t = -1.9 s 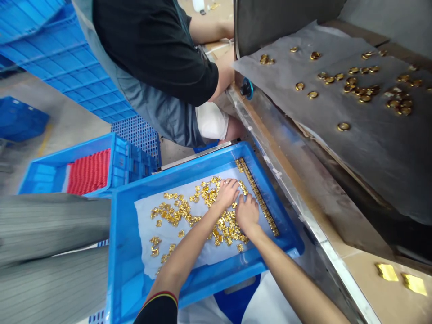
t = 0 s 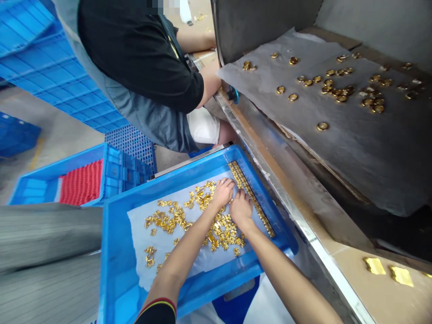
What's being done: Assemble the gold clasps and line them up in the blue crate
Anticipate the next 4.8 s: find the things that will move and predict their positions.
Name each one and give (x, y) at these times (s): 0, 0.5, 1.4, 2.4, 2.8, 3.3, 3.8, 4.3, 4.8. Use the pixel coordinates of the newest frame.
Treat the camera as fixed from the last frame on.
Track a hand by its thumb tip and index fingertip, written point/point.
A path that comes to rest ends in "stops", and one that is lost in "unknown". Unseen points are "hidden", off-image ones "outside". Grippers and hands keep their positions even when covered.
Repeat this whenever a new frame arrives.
left hand: (230, 188)/(237, 186) (229, 204)/(231, 197) (223, 197)/(227, 195) (223, 196)/(228, 198) (224, 199)/(230, 199) (226, 201)/(232, 201) (226, 216)/(227, 214) (228, 210)/(229, 209) (227, 209)/(230, 207)
right hand: (238, 199)/(238, 194) (251, 229)/(252, 223) (237, 228)/(240, 214) (230, 200)/(230, 200) (244, 214)/(246, 210) (240, 207)/(240, 204) (234, 225)/(235, 213) stops

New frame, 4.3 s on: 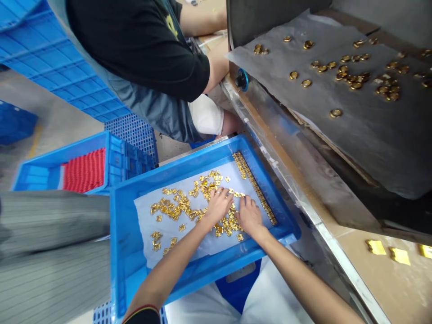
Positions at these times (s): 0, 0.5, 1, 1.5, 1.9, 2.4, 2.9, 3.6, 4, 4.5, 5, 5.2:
short row of gold clasps: (236, 193) (238, 193) (238, 192) (246, 189) (247, 187) (247, 185) stops
left hand: (232, 199)/(233, 198) (231, 198)/(234, 196) (231, 199)/(237, 196) (240, 193)/(243, 192) (241, 190)/(244, 190) (243, 190)/(245, 189) (242, 190)/(244, 191) (242, 183)/(241, 184) (243, 183)/(241, 185) (255, 207)/(252, 211) outside/(284, 318) outside
right hand: (238, 212)/(240, 198) (237, 212)/(238, 199) (237, 211)/(238, 199) (243, 206)/(247, 195) (244, 206)/(247, 198) (244, 205)/(247, 196) (241, 203)/(242, 195) (241, 204)/(243, 196) (241, 204)/(242, 199) outside unknown

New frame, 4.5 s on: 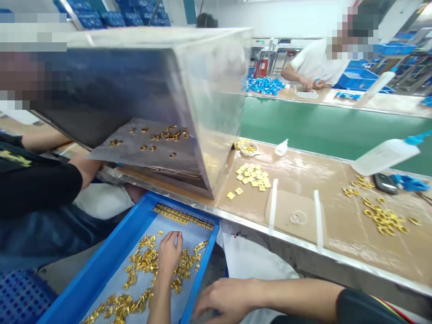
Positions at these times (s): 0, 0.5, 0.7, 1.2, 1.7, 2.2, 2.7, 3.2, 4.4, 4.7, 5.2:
bunch of gold rings: (382, 216) (393, 215) (380, 202) (377, 200) (373, 195) (388, 198) (392, 201) (390, 203) hidden hidden (395, 218)
left hand: (178, 233)/(181, 238) (235, 285)/(231, 281) (242, 288)/(236, 285) (252, 278)/(244, 277) unknown
right hand: outside (369, 215)/(393, 208) (365, 204)/(371, 202) (362, 204)/(365, 200) (355, 199)/(372, 189) (366, 208)/(378, 191) (358, 219)/(370, 188) (357, 213)/(363, 183) unknown

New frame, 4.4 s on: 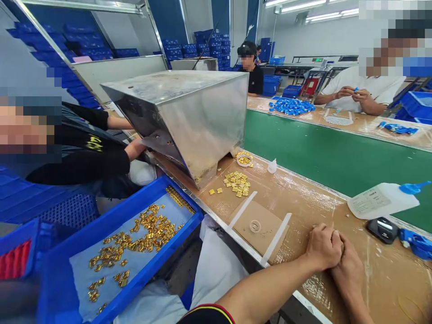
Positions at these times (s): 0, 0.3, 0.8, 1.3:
bunch of gold rings: hidden hidden (338, 256) (279, 210)
left hand: (335, 235)/(338, 240) (326, 234)/(333, 242) (348, 236)/(345, 243) (278, 190)/(284, 193)

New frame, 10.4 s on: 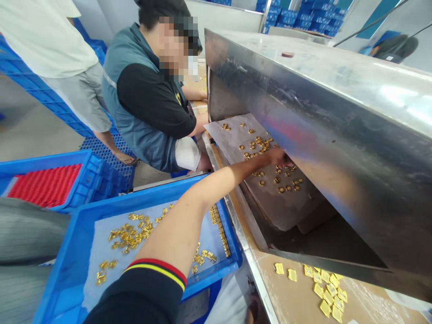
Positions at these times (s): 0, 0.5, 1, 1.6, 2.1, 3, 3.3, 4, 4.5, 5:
bunch of gold rings: hidden (262, 156) (276, 161) (266, 150) stops

